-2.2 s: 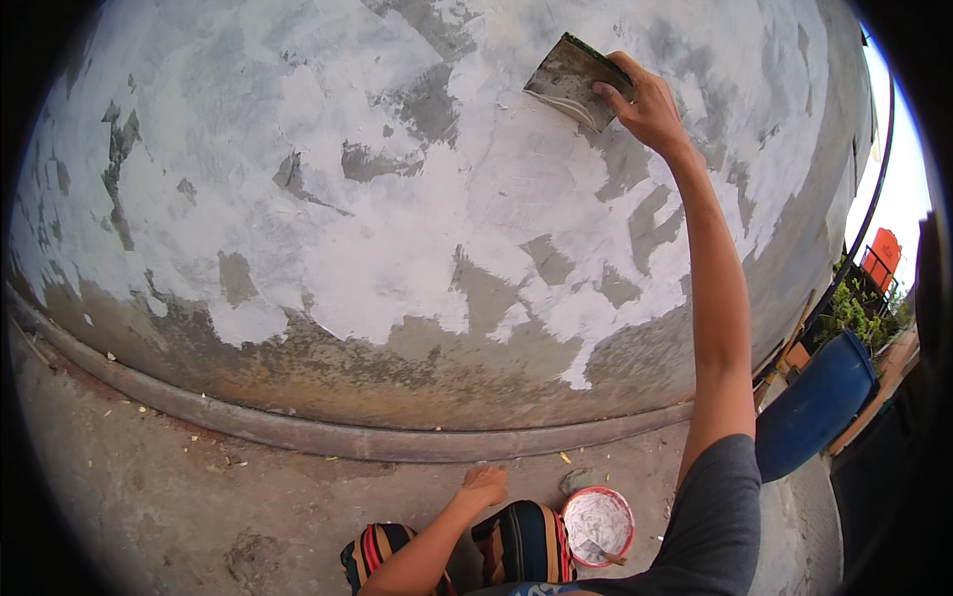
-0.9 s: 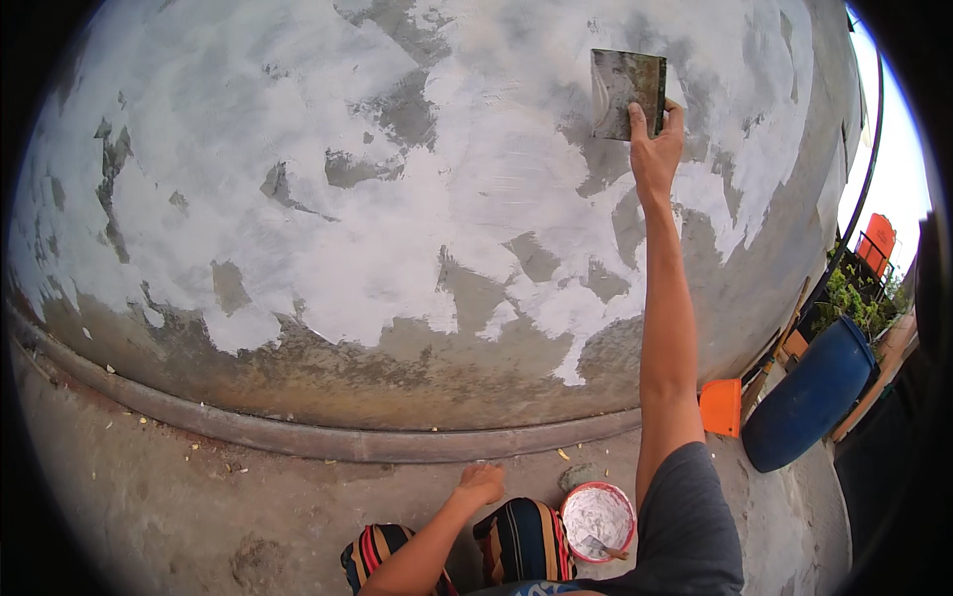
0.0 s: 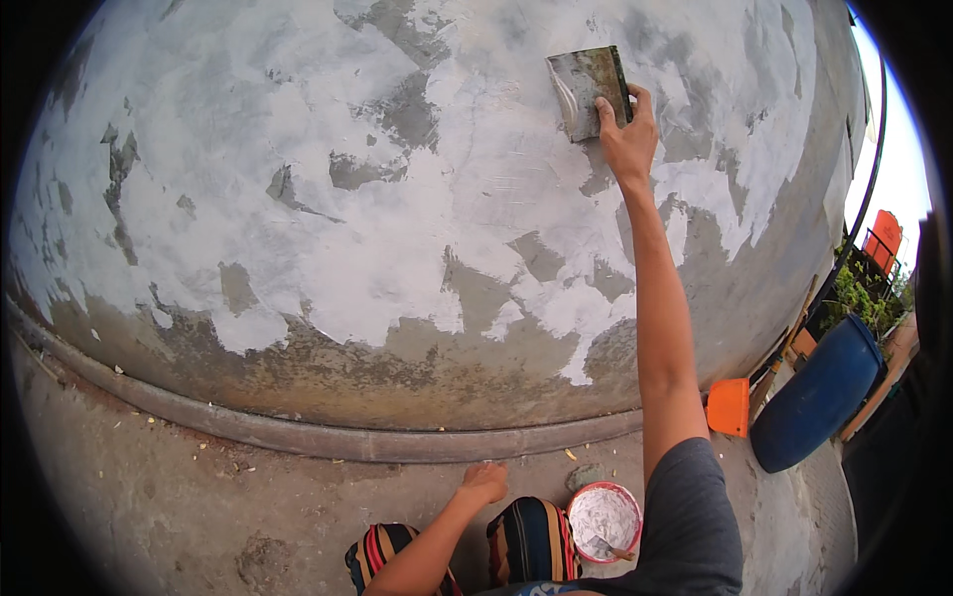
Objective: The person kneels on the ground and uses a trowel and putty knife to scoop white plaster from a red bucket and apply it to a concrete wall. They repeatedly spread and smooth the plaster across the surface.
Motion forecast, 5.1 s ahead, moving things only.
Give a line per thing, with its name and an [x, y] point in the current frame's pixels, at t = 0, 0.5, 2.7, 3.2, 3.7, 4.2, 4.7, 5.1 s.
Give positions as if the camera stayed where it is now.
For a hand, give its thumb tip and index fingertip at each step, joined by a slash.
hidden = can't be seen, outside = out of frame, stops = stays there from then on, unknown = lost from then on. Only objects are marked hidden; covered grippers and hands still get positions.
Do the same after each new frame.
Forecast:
wide rectangular metal scraper: [588, 92] [567, 71] [553, 460] [556, 464] [551, 473] [536, 433] [544, 427] [549, 443]
narrow putty knife with wooden handle: [612, 551] [612, 551] [605, 485] [603, 484] [594, 477] [621, 448] [590, 470] [590, 443]
left hand: [500, 485]/[498, 470] [502, 487]/[496, 469] [546, 463]/[543, 461] [551, 465]/[540, 461] [547, 475]/[543, 472] [520, 461]/[547, 447] [528, 466]/[560, 451] [538, 474]/[560, 462]
right hand: [601, 99]/[625, 89] [588, 76]/[611, 68] [604, 503]/[604, 496] [601, 501]/[601, 492] [589, 492]/[590, 482] [618, 471]/[617, 465] [594, 490]/[591, 482] [591, 460]/[587, 455]

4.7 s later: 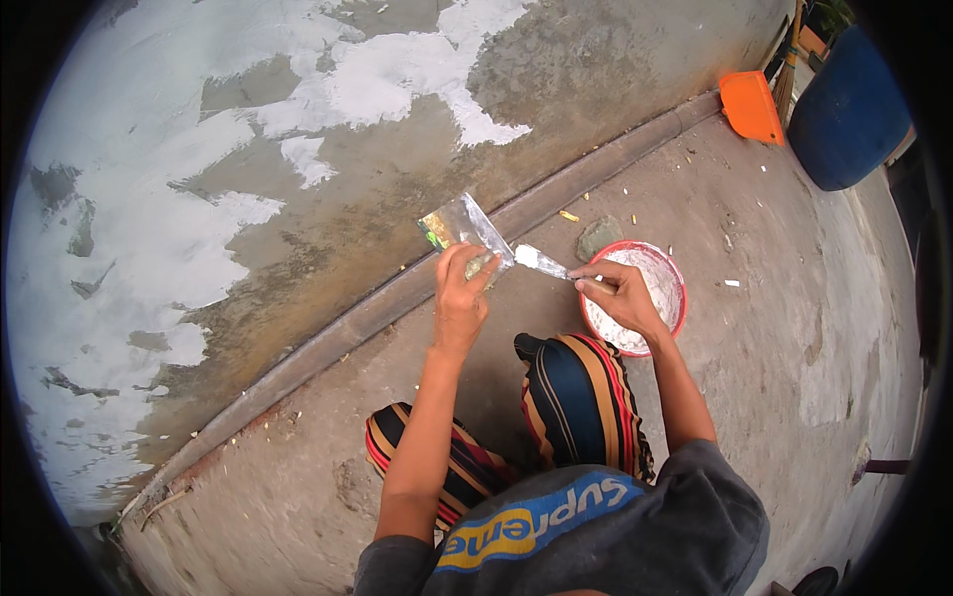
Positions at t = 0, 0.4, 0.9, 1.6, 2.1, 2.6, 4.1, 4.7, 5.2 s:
wide rectangular metal scraper: [468, 234] [490, 248] [515, 311] [511, 308] [513, 308] [513, 303] [472, 260] [457, 229] [547, 189]
narrow putty knife with wooden handle: [557, 270] [538, 232] [425, 0] [271, 68] [321, 215] [325, 222] [440, 214] [407, 248] [419, 256]
left hand: [474, 291]/[501, 258] [496, 294]/[514, 269] [498, 316]/[497, 305] [492, 312]/[490, 306] [492, 316]/[493, 312] [490, 310]/[493, 307] [454, 248]/[469, 237] [410, 249]/[439, 234] [424, 249]/[451, 255]
right hand: [581, 289]/[576, 276] [562, 246]/[557, 240] [452, 37]/[445, 16] [298, 100]/[292, 71] [353, 235]/[338, 218] [359, 240]/[340, 217] [464, 231]/[465, 219] [496, 267]/[471, 287] [549, 206]/[554, 193]

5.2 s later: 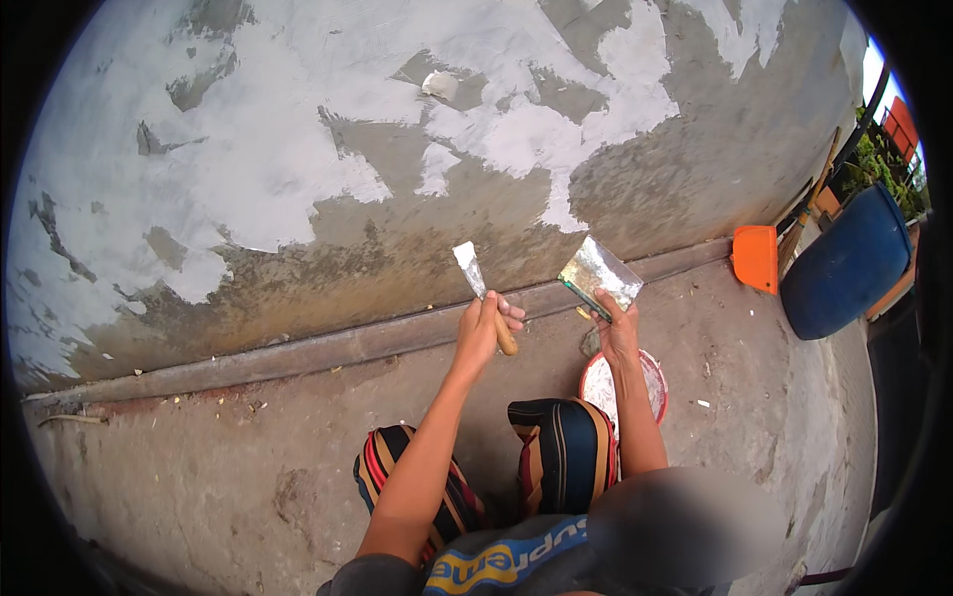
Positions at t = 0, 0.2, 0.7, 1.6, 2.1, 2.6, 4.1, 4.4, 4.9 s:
wide rectangular metal scraper: [600, 277] [607, 287] [553, 320] [578, 298] [555, 308] [587, 263] [437, 100] [443, 73] [492, 65]
narrow putty knife with wooden handle: [482, 295] [494, 290] [515, 283] [517, 292] [523, 292] [510, 306] [488, 328] [488, 331] [494, 327]
left hand: [492, 290]/[509, 304] [490, 292]/[506, 301] [502, 296]/[511, 311] [507, 305]/[511, 316] [517, 321]/[507, 314] [506, 330]/[493, 321] [485, 339]/[473, 328] [488, 346]/[476, 332] [493, 344]/[479, 332]
right hand: [600, 291]/[602, 282] [616, 298]/[622, 290] [556, 305]/[552, 311] [596, 291]/[585, 284] [565, 308]/[558, 301] [600, 268]/[596, 266] [453, 134]/[443, 85] [441, 106]/[439, 53] [490, 93]/[486, 50]

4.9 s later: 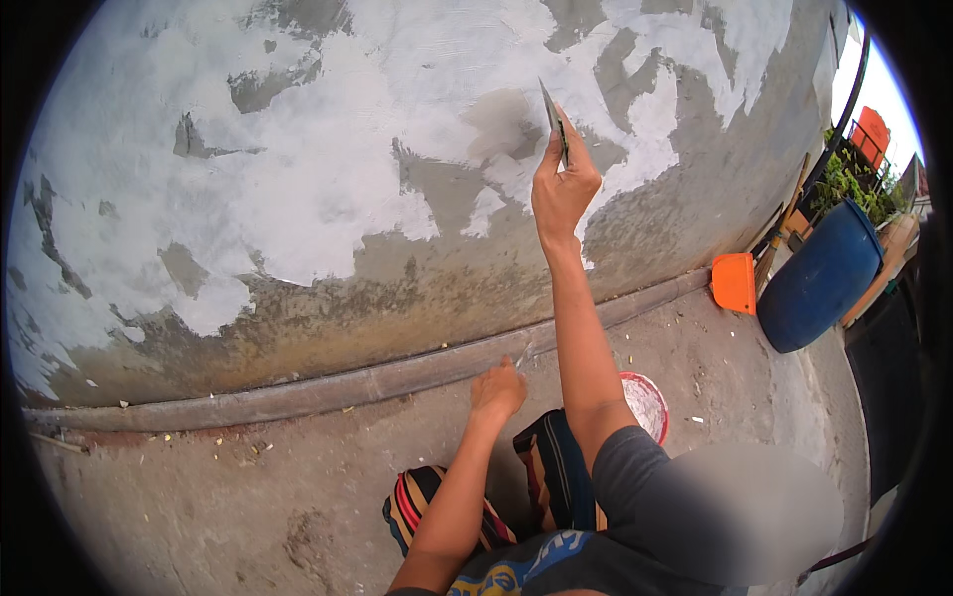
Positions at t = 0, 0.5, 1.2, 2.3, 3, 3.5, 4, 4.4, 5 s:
wide rectangular metal scraper: [554, 122] [523, 159] [558, 134] [487, 208] [465, 194] [408, 210] [443, 178] [414, 185] [410, 213]
left hand: [523, 376]/[505, 367] [520, 378]/[502, 369] [526, 381]/[507, 370] [524, 385]/[508, 372] [513, 389]/[505, 378] [491, 397]/[489, 400] [501, 401]/[503, 396] [503, 398]/[501, 399] [509, 403]/[507, 393]
right hand: [548, 147]/[552, 108] [526, 190]/[519, 149] [562, 171]/[564, 132] [504, 233]/[492, 199] [478, 227]/[468, 188] [416, 238]/[403, 196] [447, 213]/[444, 166] [427, 217]/[406, 174] [434, 235]/[400, 196]

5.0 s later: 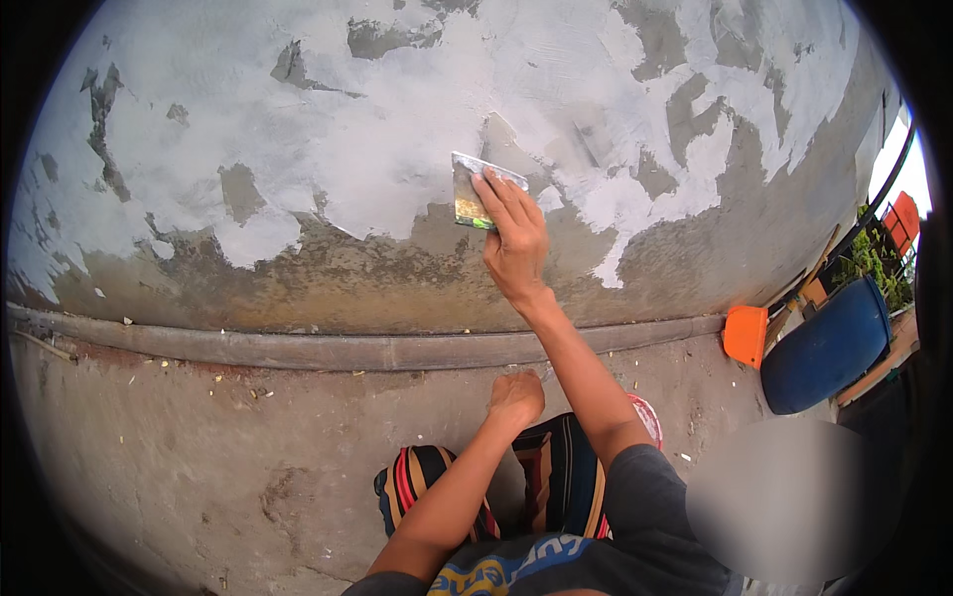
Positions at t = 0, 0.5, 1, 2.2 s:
wide rectangular metal scraper: [485, 191] [440, 273] [578, 246] [568, 288]
narrow putty knife with wooden handle: hidden hidden [541, 337] [511, 272]
left hand: [525, 394]/[524, 385] [518, 389]/[516, 381] [530, 362]/[521, 341] [554, 301]/[544, 280]
right hand: [500, 217]/[482, 172] [471, 291]/[456, 259] [576, 262]/[573, 239] [571, 339]/[541, 308]

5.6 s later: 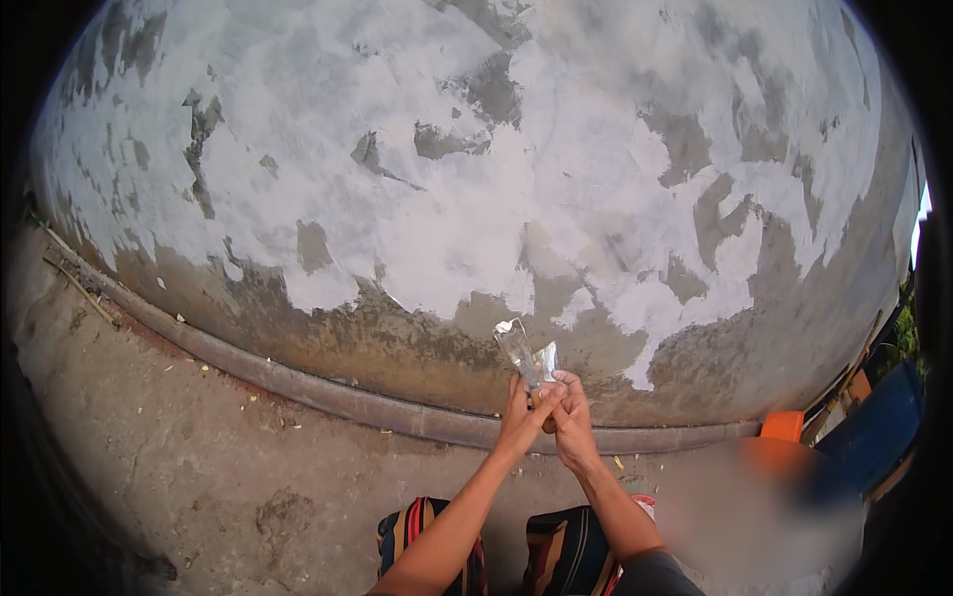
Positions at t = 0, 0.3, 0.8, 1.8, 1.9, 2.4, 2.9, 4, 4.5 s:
wide rectangular metal scraper: [542, 364] [546, 370] [538, 385] [526, 381] [522, 372] [527, 377] [524, 376] [520, 372] [519, 369]
narrow putty knife with wooden handle: [523, 362] [528, 374] [561, 85] [546, 67] [528, 133] [547, 319] [581, 374] [600, 413] [586, 411]
left hand: [551, 386]/[538, 370] [557, 392]/[537, 366] [538, 375]/[530, 366] [527, 374]/[522, 363] [516, 364]/[516, 352] [511, 373]/[501, 349] [510, 378]/[505, 351] [513, 376]/[497, 339] [512, 376]/[495, 339]
right hand: [551, 388]/[558, 372] [549, 402]/[550, 388] [581, 133]/[573, 98] [585, 122]/[558, 86] [574, 185]/[554, 148] [558, 354]/[557, 333] [613, 381]/[602, 369] [619, 425]/[620, 412] [604, 425]/[601, 417]

